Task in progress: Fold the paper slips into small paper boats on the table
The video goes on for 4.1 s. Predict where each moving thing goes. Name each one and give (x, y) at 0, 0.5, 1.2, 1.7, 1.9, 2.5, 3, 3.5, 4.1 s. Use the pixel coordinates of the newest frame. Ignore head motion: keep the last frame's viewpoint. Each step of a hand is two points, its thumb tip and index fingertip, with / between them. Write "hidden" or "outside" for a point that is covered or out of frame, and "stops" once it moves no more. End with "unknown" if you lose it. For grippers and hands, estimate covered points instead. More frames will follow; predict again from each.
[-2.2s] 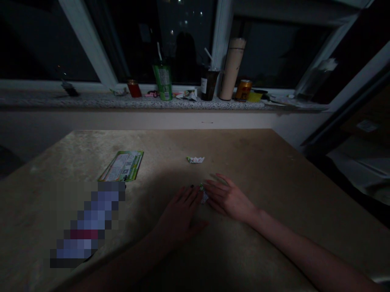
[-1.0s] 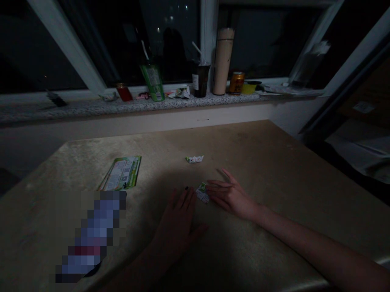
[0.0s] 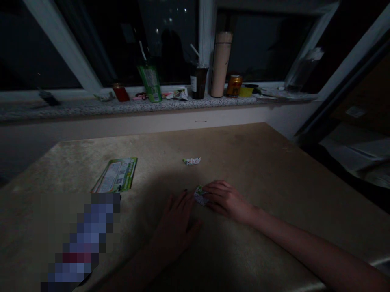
left hand: (198, 219)/(198, 200) (197, 216)/(199, 197) (202, 227)/(210, 217) (189, 209)/(197, 201) (188, 208)/(196, 200) (189, 206)/(197, 202) (189, 207)/(197, 205) (193, 201)/(195, 195) (192, 193)/(192, 195)
right hand: (207, 205)/(201, 199) (203, 197)/(197, 188) (204, 196)/(200, 198) (204, 199)/(198, 198) (205, 202)/(197, 196) (206, 203)/(205, 202) (207, 205)/(207, 205) (204, 199)/(203, 199) (205, 193)/(205, 194)

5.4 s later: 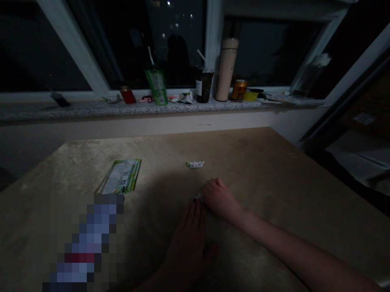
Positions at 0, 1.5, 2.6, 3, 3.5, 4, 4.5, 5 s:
left hand: (215, 243)/(207, 208) (214, 233)/(208, 201) (210, 238)/(210, 202) (212, 239)/(209, 201) (206, 232)/(210, 202) (207, 230)/(208, 201) (207, 235)/(201, 203) (206, 233)/(202, 201)
right hand: (204, 196)/(206, 197) (209, 198)/(207, 175) (212, 201)/(205, 180) (209, 200)/(205, 177) (209, 199)/(205, 178) (209, 198)/(200, 178) (209, 200)/(200, 187) (204, 200)/(199, 193)

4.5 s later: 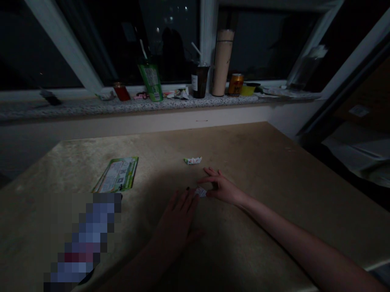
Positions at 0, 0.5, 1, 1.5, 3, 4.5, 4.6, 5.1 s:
left hand: (205, 229)/(199, 198) (205, 227)/(200, 197) (198, 233)/(192, 199) (190, 230)/(189, 200) (195, 203)/(195, 188) (190, 196)/(193, 188) stops
right hand: (208, 195)/(198, 183) (202, 195)/(198, 188) (202, 195)/(197, 188) (201, 196)/(197, 188) (197, 198)/(195, 193) (199, 195)/(191, 190) stops

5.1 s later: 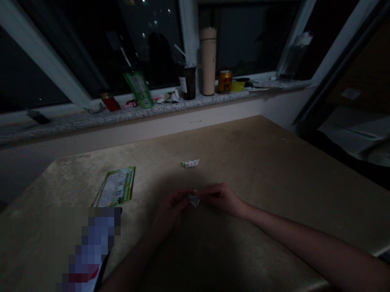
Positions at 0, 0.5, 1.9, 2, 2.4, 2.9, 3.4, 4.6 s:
green and white folded paper slip: (194, 199) (193, 196) (195, 203) (195, 202) (201, 197) stops
left hand: (191, 199)/(194, 192) (197, 204)/(191, 186) (202, 211)/(202, 225) (202, 209)/(202, 224) (201, 207)/(197, 189) (214, 237)/(205, 200) (215, 245)/(203, 201) (212, 239)/(204, 199)
right hand: (200, 199)/(193, 197) (202, 200)/(192, 199) (198, 205)/(202, 214) (198, 202)/(202, 210) (202, 191)/(205, 193) (202, 193)/(200, 189) (203, 198)/(197, 193) (205, 198)/(202, 196)

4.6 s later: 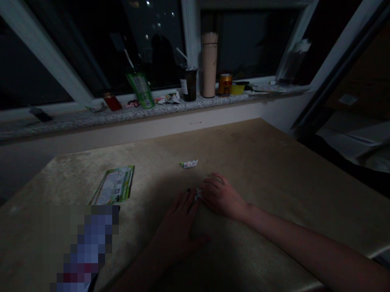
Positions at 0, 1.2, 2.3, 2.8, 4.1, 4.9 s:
left hand: (208, 239)/(202, 199) (204, 251)/(201, 205) (207, 252)/(202, 205) (208, 252)/(203, 206) (197, 204)/(199, 193) (192, 201)/(197, 199)

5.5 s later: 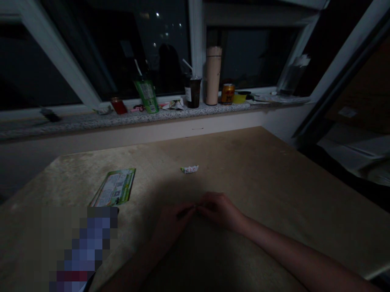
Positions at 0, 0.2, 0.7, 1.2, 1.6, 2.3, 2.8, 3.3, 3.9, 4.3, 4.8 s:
green and white folded paper slip: (197, 209) (197, 209) (196, 202) (196, 194) (195, 193) (190, 199) (194, 205) (196, 205) (197, 205) stops
left hand: (194, 209)/(199, 206) (193, 208)/(198, 208) (187, 200)/(190, 200) (184, 195)/(184, 199) (182, 193)/(183, 197) (195, 207)/(192, 195) (196, 212)/(195, 203) (195, 206)/(195, 207) (196, 210)/(196, 215) (196, 211)/(197, 214) (193, 209)/(194, 213)
right hand: (199, 209)/(196, 210) (198, 209)/(197, 212) (204, 196)/(203, 199) (207, 188)/(209, 192) (207, 186)/(209, 190) (202, 201)/(202, 195) (201, 211)/(200, 208) (199, 207)/(203, 213) (198, 212)/(199, 214) (198, 215)/(201, 217) (199, 210)/(202, 213)

